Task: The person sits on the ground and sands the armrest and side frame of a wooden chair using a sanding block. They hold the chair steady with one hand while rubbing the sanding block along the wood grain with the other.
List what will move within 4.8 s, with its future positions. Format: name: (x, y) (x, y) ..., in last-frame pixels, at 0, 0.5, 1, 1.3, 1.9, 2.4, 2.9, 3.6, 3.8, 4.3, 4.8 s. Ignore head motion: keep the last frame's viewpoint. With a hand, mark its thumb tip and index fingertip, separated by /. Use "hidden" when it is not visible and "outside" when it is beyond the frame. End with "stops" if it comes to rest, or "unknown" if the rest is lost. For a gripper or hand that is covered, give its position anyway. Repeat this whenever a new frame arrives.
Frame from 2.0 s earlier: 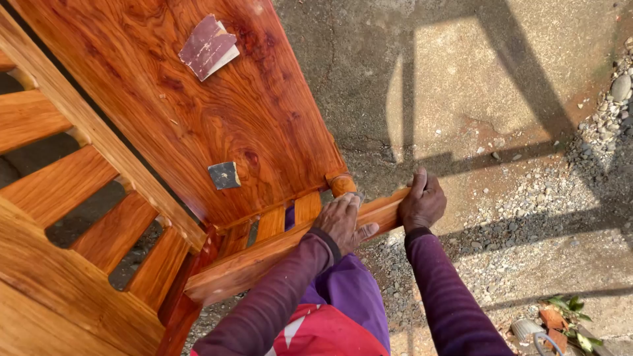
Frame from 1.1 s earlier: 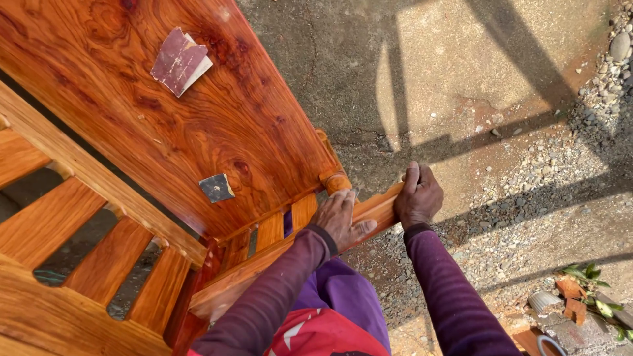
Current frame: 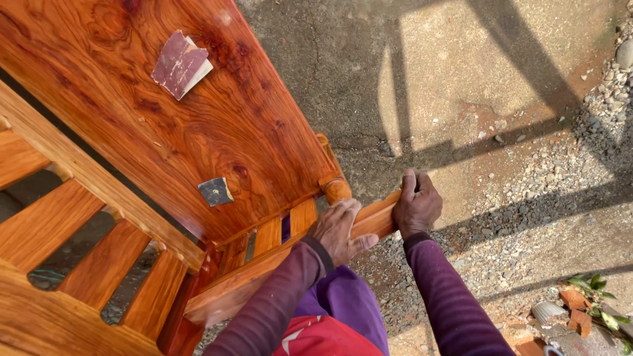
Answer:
dark gray folded sandpaper: (346, 214) (336, 212) (339, 214) (340, 215) hidden hidden hidden (250, 267) (211, 304) (209, 342) (210, 346)
left hand: (374, 241)/(353, 206) (364, 249)/(335, 206) (370, 231)/(338, 198) (371, 252)/(336, 211) (371, 218)/(345, 194) (388, 250)/(354, 208) (355, 224)/(355, 209) (265, 280)/(254, 273) (237, 308)/(224, 304) (223, 341)/(212, 339) outside/(195, 350)
right hand: (412, 170)/(408, 176) (407, 166)/(405, 172) (412, 166)/(408, 176) (412, 171)/(409, 181) (412, 171)/(410, 180) (418, 170)/(415, 181) (414, 160)/(412, 175) (407, 165)/(411, 187) (409, 170)/(416, 191) (369, 201)/(384, 193) (368, 217)/(387, 202)

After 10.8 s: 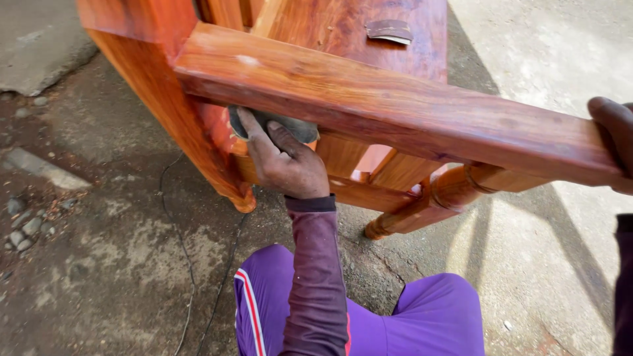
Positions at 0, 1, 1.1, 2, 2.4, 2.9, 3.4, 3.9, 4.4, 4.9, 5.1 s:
dark gray folded sandpaper: (274, 124) (289, 142) (313, 148) (362, 151) (442, 172) (397, 154) (344, 166) (401, 223) (429, 206) (402, 178) (403, 174)
left hand: (296, 130)/(262, 116) (313, 151)/(289, 133) (338, 155)/(310, 135) (360, 152)/(347, 127) (418, 169)/(430, 150) (389, 163)/(411, 150) (363, 163)/(371, 150) (387, 232)/(398, 211) (373, 52)/(385, 10) (358, 72)/(348, 35) (362, 72)/(351, 34)
right hand: (588, 100)/(574, 142) (574, 99)/(572, 123) (568, 101)/(569, 126) (573, 105)/(572, 123) (579, 104)/(577, 121) (582, 102)/(581, 126) (580, 102)/(579, 125) (579, 178)/(583, 178) (421, 208)/(417, 198) (460, 170)/(426, 179) (458, 170)/(424, 176)

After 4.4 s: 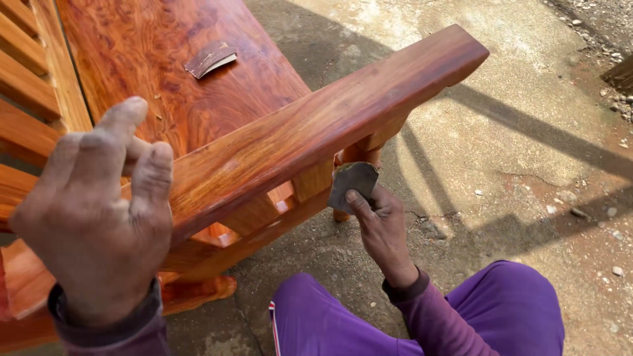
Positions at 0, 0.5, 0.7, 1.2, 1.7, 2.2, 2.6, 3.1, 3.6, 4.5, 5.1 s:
dark gray folded sandpaper: (352, 185) (320, 176) (318, 173) (316, 173) (313, 172) (303, 174) (307, 187) (405, 111) (412, 107) (380, 145) (375, 164)
left hand: (189, 152)/(166, 120) (200, 161)/(168, 137) (203, 156)/(170, 132) (200, 150)/(167, 129) (197, 151)/(163, 130) (191, 152)/(156, 135) (185, 151)/(153, 129) (183, 157)/(148, 132) (184, 157)/(151, 132) (184, 162)/(149, 137) (177, 162)/(141, 130)
right hand: (348, 193)/(341, 185) (351, 138)/(337, 160) (349, 142)/(334, 160) (345, 136)/(328, 150) (343, 136)/(322, 148) (330, 141)/(311, 165) (339, 159)/(327, 175) (424, 112)/(410, 121) (417, 111)/(403, 122) (395, 131)/(401, 136) (391, 136)/(395, 145)

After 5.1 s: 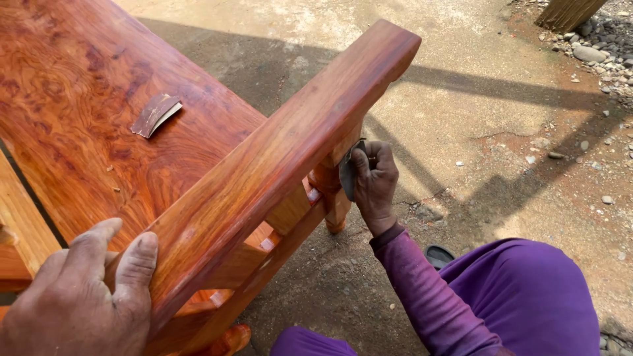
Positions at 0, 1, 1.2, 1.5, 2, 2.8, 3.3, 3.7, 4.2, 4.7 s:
dark gray folded sandpaper: (348, 172) (334, 177) (330, 173) (331, 181) (330, 173) (337, 173) (322, 174) (316, 177) (320, 178) (325, 177)
left hand: (145, 244)/(98, 225) (145, 247)/(98, 230) (146, 244)/(99, 230) (146, 247)/(97, 231) (147, 246)/(102, 233) (154, 244)/(112, 232) (154, 246)/(112, 240) stops
right hand: (354, 141)/(362, 147) (339, 156)/(348, 163) (334, 153)/(344, 160) (334, 156)/(346, 165) (326, 158)/(348, 166) (315, 167)/(337, 169) (314, 159)/(337, 167) (308, 168)/(337, 171) (313, 168)/(331, 169) (326, 172)/(349, 176)

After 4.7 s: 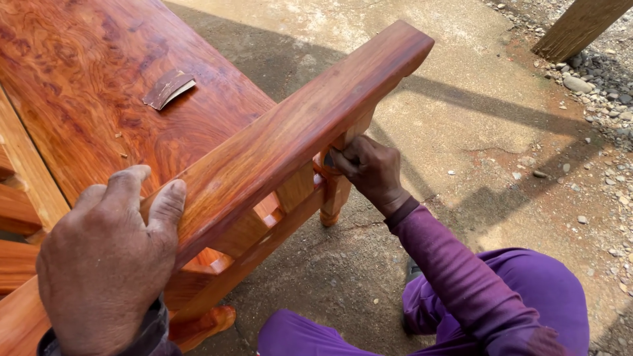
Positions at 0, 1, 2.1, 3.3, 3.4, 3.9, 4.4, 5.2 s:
dark gray folded sandpaper: (333, 158) (352, 126) (367, 172) (397, 99) (375, 112) (376, 111) (414, 113) (242, 205)
left hand: (180, 190)/(137, 179) (177, 187)/(137, 172) (164, 195)/(121, 178) (162, 201)/(119, 182) (162, 199)/(120, 182) (166, 191)/(123, 175) (172, 197)/(130, 180) (178, 185)/(147, 180)
right hand: (335, 154)/(356, 160) (359, 118)/(364, 125) (363, 153)/(371, 156) (414, 72)/(408, 80) (385, 91)/(387, 97) (385, 87)/(386, 93) (441, 91)/(423, 107) (249, 184)/(272, 175)

